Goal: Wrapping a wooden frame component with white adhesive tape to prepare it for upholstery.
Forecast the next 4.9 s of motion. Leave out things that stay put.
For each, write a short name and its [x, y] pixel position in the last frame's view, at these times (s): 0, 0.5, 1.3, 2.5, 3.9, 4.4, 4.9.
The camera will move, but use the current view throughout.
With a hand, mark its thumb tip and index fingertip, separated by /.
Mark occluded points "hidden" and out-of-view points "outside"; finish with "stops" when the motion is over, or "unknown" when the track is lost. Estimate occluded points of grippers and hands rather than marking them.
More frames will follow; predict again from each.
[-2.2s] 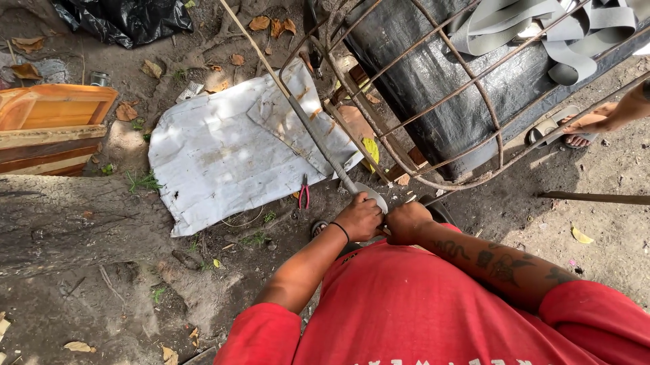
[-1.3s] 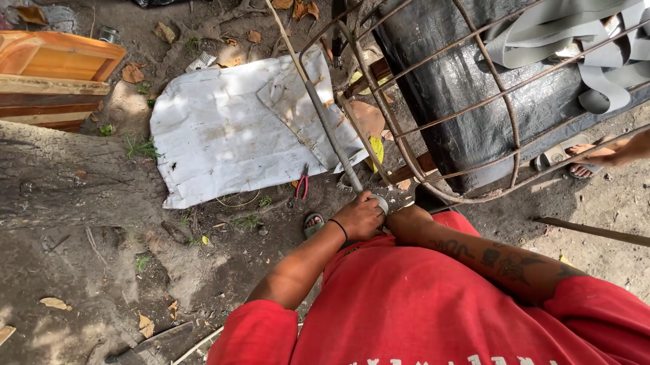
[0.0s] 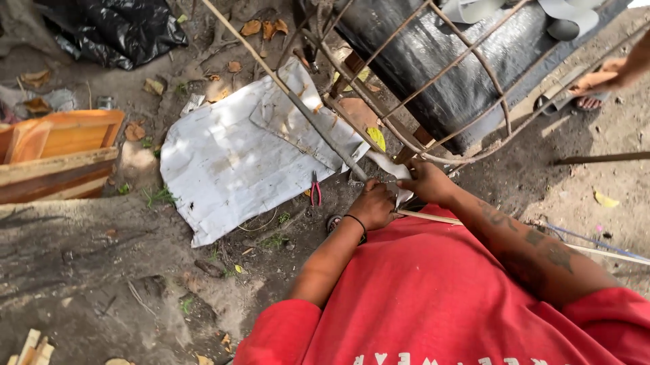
thin bent wooden frame: [355, 168] [356, 175] [352, 172] [375, 191] [355, 173] [355, 177] [360, 175]
gray tape strip: [391, 168] [410, 229] [390, 218] [398, 255] [391, 190] [380, 185] [387, 184]
left hand: [403, 214]/[391, 205] [391, 216]/[387, 210] [385, 212]/[384, 206] [385, 261]/[390, 262] [398, 194]/[385, 211] [397, 197]/[387, 210] [411, 210]/[392, 205]
right hand: [397, 183]/[401, 175] [435, 234]/[429, 237] [388, 228]/[392, 246] [396, 213]/[381, 227] [410, 252]/[406, 239] [430, 228]/[410, 196] [438, 217]/[411, 197]

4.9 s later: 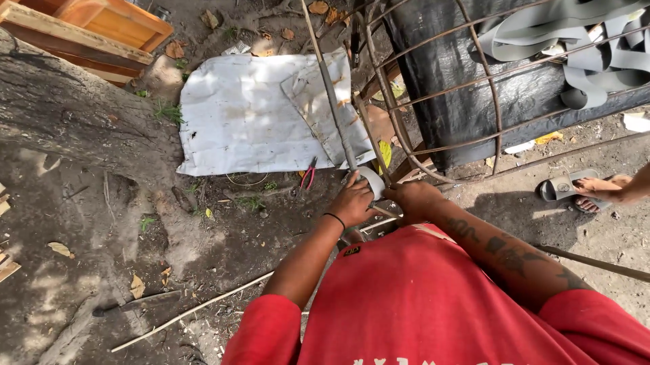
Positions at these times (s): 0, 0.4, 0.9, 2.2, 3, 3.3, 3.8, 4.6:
left hand: [383, 213]/[368, 203] [387, 212]/[373, 203] [387, 206]/[375, 203] [385, 202]/[374, 201] [377, 200]/[367, 202] [374, 200]/[365, 202] [380, 200]/[366, 202] [380, 198]/[367, 198]
right hand: [402, 225]/[386, 199] [405, 219]/[386, 203] [399, 210]/[393, 200] [390, 207]/[393, 199] [388, 206]/[386, 198] [384, 207]/[384, 197] [385, 210]/[385, 200] [378, 204]/[380, 191]

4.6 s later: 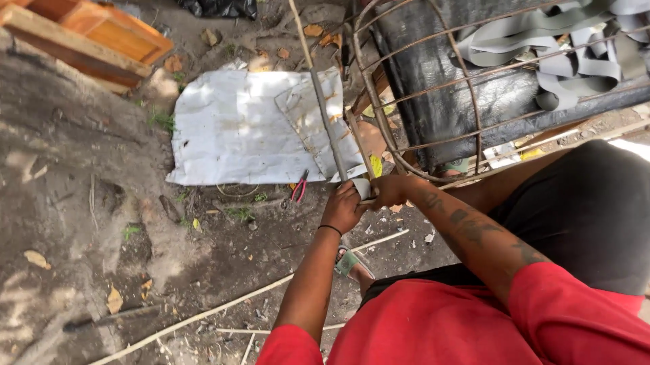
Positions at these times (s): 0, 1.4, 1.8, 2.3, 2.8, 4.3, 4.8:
thin bent wooden frame: [342, 173] [348, 181] [345, 175] [345, 171] [350, 194] [344, 183] [343, 180]
gray tape strip: [362, 188] [363, 230] [366, 212] [367, 185] [365, 227] [357, 200] [369, 221]
left hand: [371, 204]/[358, 204] [365, 209]/[368, 204] [363, 214]/[368, 197] [369, 192]/[370, 173] [359, 254]/[362, 234] [367, 214]/[361, 220] [363, 212]/[366, 203]
right hand: [369, 210]/[372, 198] [356, 237]/[355, 251] [362, 220]/[370, 227] [369, 240]/[368, 236] [358, 213]/[363, 230] [366, 195]/[355, 211] [378, 241]/[379, 233]

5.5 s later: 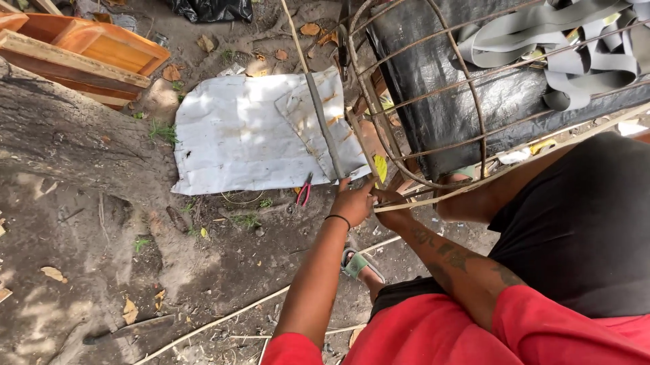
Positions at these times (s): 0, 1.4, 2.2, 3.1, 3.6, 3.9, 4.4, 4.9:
thin bent wooden frame: [339, 172] [345, 184] [345, 193] [348, 192] [346, 185] [344, 184] [346, 192] [346, 194]
gray tape strip: [374, 199] [380, 211] [377, 206] [391, 221] [386, 210] stops
left hand: [373, 197]/[375, 181] [378, 218]/[377, 191] [373, 215]/[371, 194] [383, 212]/[384, 207] [387, 197]/[386, 210] [388, 195]/[387, 192] [380, 201]/[385, 194] [396, 208]/[383, 199]
right hand: [371, 196]/[369, 200] [383, 224]/[390, 235] [386, 189]/[390, 226] [392, 235]/[407, 252] [390, 209]/[394, 220] [385, 208]/[388, 209] [404, 212]/[409, 199] [408, 209]/[405, 201]

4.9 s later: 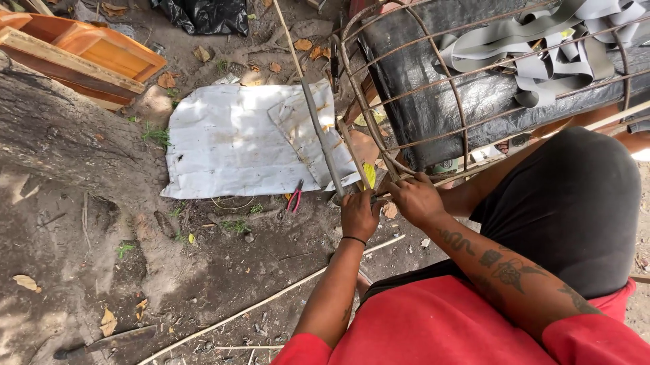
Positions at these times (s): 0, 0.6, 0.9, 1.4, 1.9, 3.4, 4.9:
left hand: [386, 200]/[373, 191] [390, 199]/[375, 193] [389, 200]/[376, 194] [388, 199]/[371, 186] [381, 203]/[360, 176] [380, 199]/[373, 195] [388, 190]/[376, 181]
right hand: [397, 201]/[394, 193] [397, 191]/[400, 195] [396, 190]/[398, 197] [389, 200]/[387, 191] [382, 195]/[378, 193] [563, 96]/[554, 95] unknown

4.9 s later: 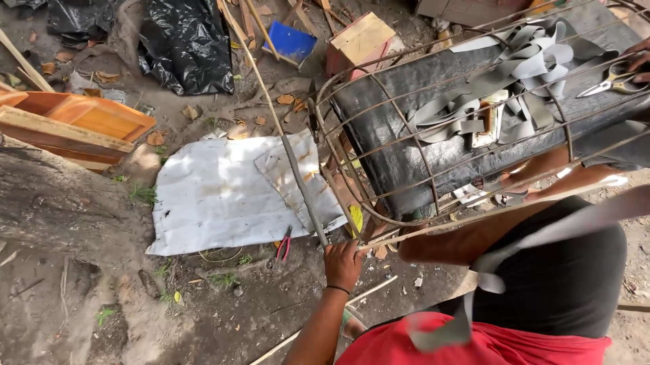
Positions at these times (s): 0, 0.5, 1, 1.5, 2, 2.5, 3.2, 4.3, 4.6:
thin bent wooden frame: [322, 237] [320, 239] [321, 237] [321, 237] [322, 238] [324, 236] [322, 231] [322, 236] [328, 250]
gray tape strip: hidden [484, 249] [360, 250] [356, 254] [359, 260] [364, 255] [365, 271] [353, 240] [382, 296]
left hand: [369, 250]/[357, 241] [368, 251]/[356, 241] [361, 248]/[355, 247] [357, 242]/[353, 255] [356, 245]/[350, 251] [363, 260]/[357, 246] [357, 261]/[354, 253] [362, 248]/[356, 261] [399, 357]/[394, 346]

